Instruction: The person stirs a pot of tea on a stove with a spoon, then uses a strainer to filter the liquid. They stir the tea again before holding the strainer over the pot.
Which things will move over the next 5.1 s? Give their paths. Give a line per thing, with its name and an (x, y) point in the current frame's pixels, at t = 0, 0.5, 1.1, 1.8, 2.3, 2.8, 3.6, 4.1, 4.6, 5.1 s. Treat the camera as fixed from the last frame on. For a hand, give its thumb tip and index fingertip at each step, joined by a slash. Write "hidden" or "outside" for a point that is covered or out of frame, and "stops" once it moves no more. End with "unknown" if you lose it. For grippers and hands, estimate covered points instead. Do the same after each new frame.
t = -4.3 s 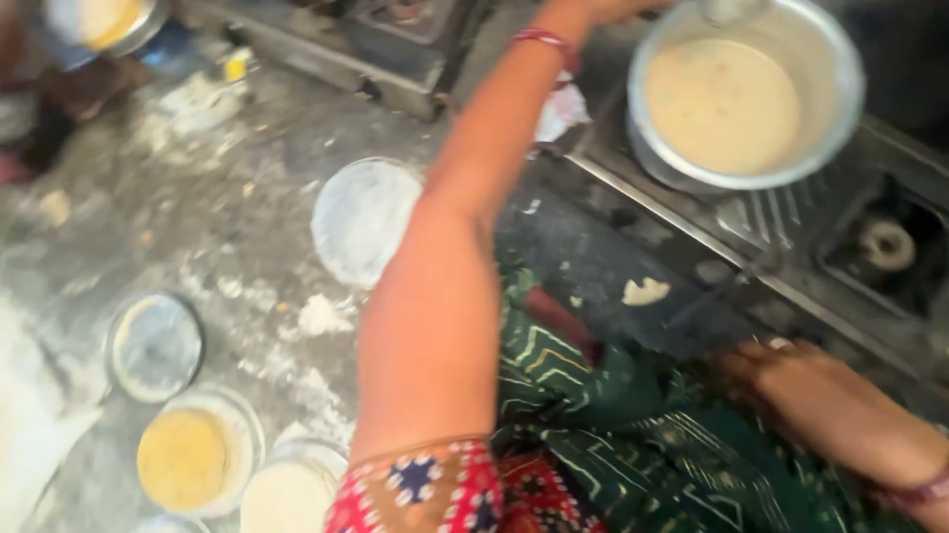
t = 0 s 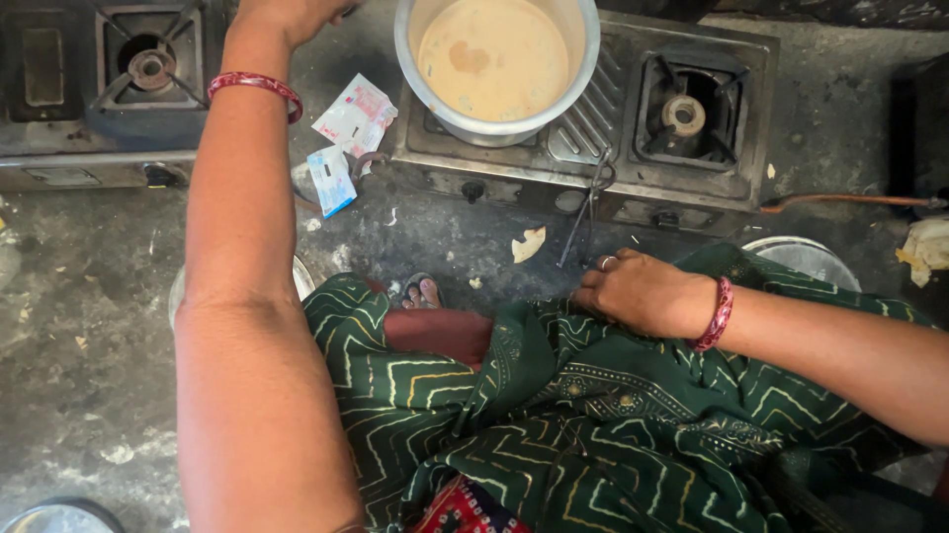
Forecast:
left hand: outside/(333, 16) (339, 3)/(328, 16) stops
right hand: (608, 313)/(584, 301) (607, 314)/(586, 301) (611, 311)/(587, 301) (613, 311)/(586, 303) (613, 309)/(587, 303) (611, 310)/(585, 302) (612, 313)/(586, 303) (611, 311)/(583, 304) (598, 314)/(573, 310) (581, 374)/(540, 355)

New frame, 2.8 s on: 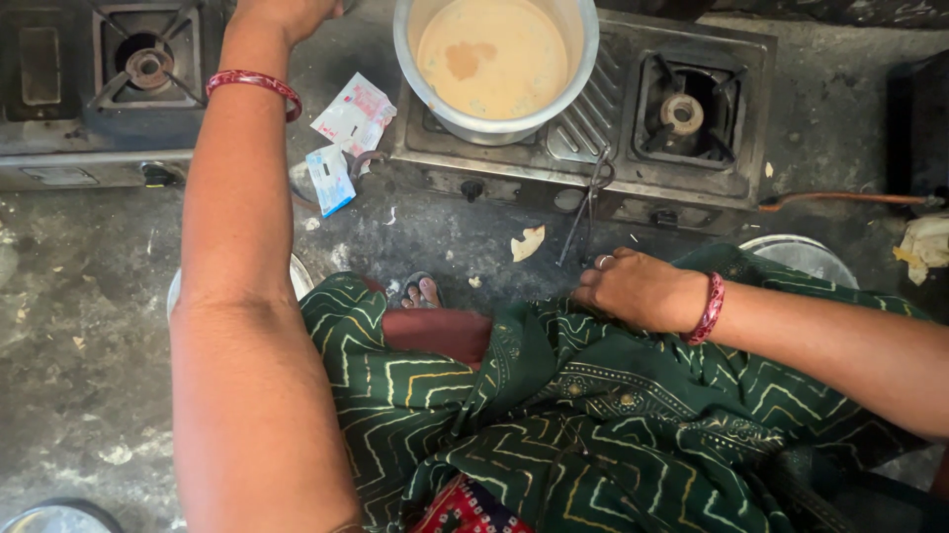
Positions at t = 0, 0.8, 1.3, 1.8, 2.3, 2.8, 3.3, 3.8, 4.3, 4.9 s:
right hand: (611, 306)/(585, 299) (611, 309)/(586, 300) (611, 308)/(583, 300) (598, 310)/(572, 307) (580, 371)/(539, 351) outside outside (565, 365)/(525, 335) (602, 320)/(562, 297) (602, 337)/(564, 298)

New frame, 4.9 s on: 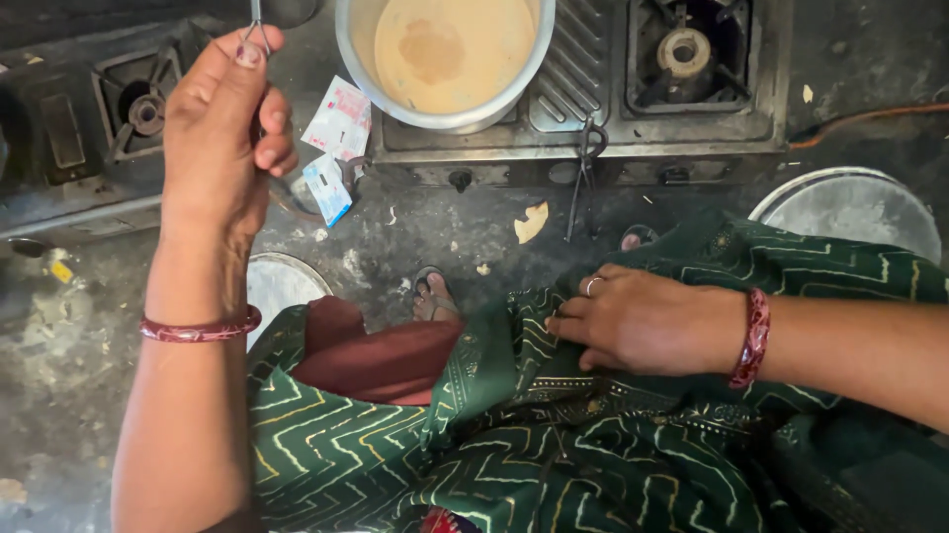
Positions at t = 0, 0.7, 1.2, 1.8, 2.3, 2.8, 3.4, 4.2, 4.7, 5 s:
metal tea strainer with wire handle: (255, 10) (312, 17) (300, 16) (303, 16) stops
left hand: (248, 43)/(275, 45) (312, 51)/(326, 47) (303, 52)/(316, 44) (306, 55)/(318, 47) (311, 57)/(323, 53) stops
right hand: (588, 370)/(547, 326) (578, 380)/(551, 329) (579, 385)/(549, 332) (573, 385)/(543, 334) (577, 372)/(582, 342) (574, 373)/(591, 349) (596, 349)/(601, 351) (561, 336)/(540, 322) (577, 338)/(569, 342) (581, 335)/(578, 341)

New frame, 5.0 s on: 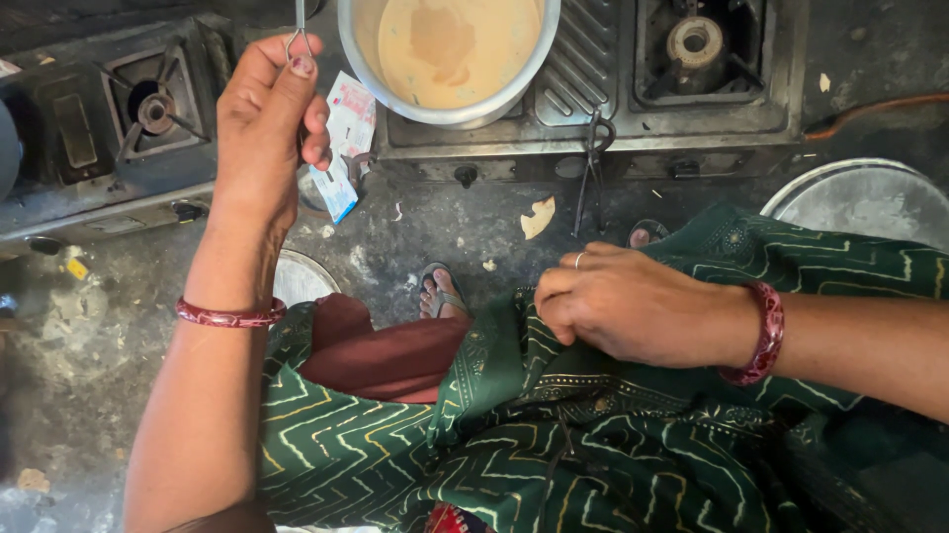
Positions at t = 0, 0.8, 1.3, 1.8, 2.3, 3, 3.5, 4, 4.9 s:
right hand: (579, 334)/(576, 340) (583, 326)/(597, 325) (572, 314)/(581, 319) (591, 326)/(601, 320) (576, 308)/(574, 310) (562, 335)/(580, 332) (527, 338)/(588, 331) (543, 304)/(523, 304) (529, 312)/(516, 301)

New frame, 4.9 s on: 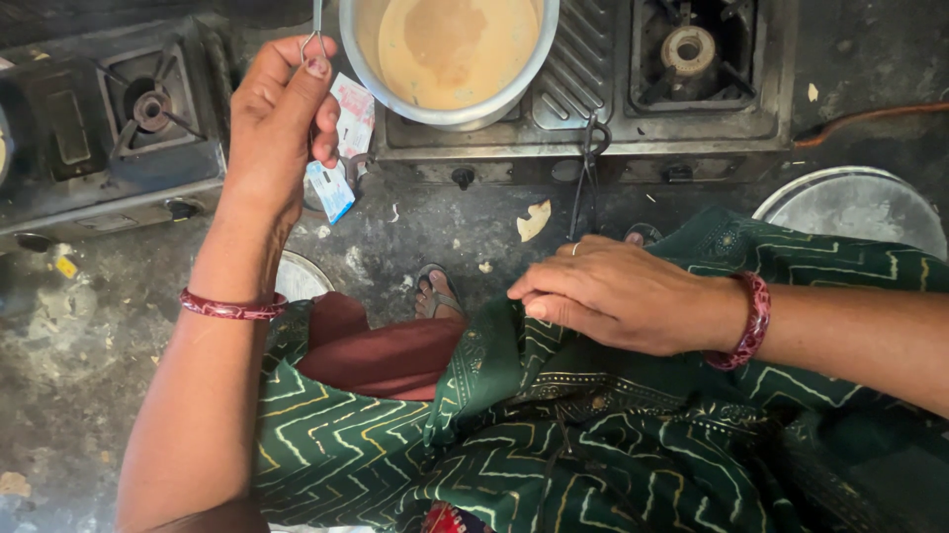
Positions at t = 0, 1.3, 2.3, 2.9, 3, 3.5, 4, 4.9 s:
right hand: (535, 308)/(520, 298) (539, 314)/(523, 313) (540, 343)/(533, 324) (547, 350)/(533, 328) (549, 351)/(532, 328) (556, 356)/(531, 327) stops

